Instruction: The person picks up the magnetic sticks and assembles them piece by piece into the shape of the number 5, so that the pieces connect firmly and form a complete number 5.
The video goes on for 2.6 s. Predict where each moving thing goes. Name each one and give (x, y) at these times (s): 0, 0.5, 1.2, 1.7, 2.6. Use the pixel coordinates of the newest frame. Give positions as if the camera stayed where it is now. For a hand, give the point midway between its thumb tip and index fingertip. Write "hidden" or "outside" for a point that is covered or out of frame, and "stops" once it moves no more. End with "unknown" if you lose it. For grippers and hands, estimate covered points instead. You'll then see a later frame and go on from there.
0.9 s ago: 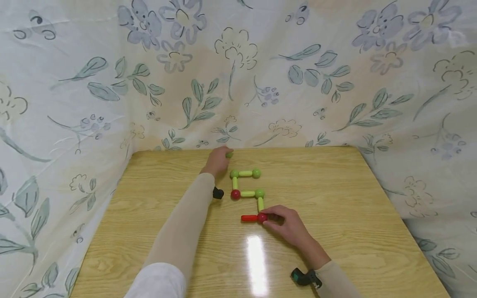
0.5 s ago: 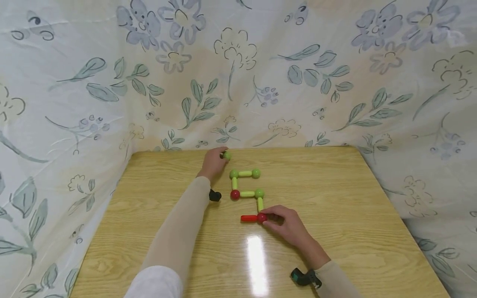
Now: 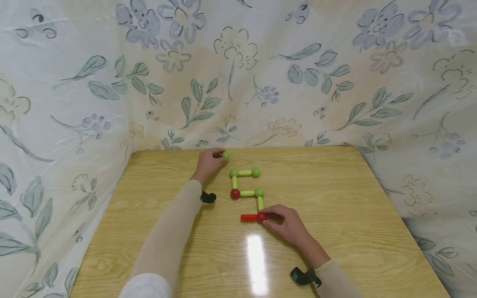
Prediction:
green magnetic ball: (226, 155) (224, 163) (221, 179) (225, 199) (234, 217)
left hand: (227, 155) (225, 163) (222, 180) (227, 200) (235, 219)

